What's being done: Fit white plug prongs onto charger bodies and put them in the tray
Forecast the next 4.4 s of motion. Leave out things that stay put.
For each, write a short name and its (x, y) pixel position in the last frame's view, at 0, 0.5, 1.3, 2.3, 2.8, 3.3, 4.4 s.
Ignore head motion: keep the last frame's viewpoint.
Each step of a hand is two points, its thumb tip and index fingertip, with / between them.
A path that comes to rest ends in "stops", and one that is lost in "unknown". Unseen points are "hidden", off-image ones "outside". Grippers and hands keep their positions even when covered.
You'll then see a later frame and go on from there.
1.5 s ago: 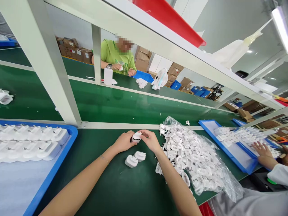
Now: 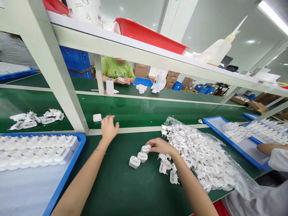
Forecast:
white charger with prongs: (146, 149) (147, 152) (147, 152) (147, 152) (147, 152) (147, 152) (4, 190)
white charger body: (97, 118) (118, 119) (131, 140) (127, 139) (125, 139) (126, 144) outside
white plug prong piece: hidden (163, 128) (160, 136) (139, 137) (136, 139) (135, 138) outside
white charger with prongs: (135, 162) (135, 162) (135, 162) (135, 162) (135, 162) (135, 162) (95, 174)
white charger with prongs: (142, 157) (142, 157) (142, 157) (142, 157) (142, 157) (142, 157) (98, 164)
left hand: (118, 123)/(115, 118) (121, 123)/(118, 118) (135, 146)/(135, 141) (137, 145)/(134, 142) (137, 144)/(134, 142) (135, 140)/(134, 141) (28, 181)/(4, 171)
right hand: (150, 150)/(146, 147) (163, 126)/(163, 125) (162, 133)/(158, 133) (139, 137)/(139, 137) (137, 140)/(137, 139) (136, 142)/(135, 138) (93, 186)/(96, 160)

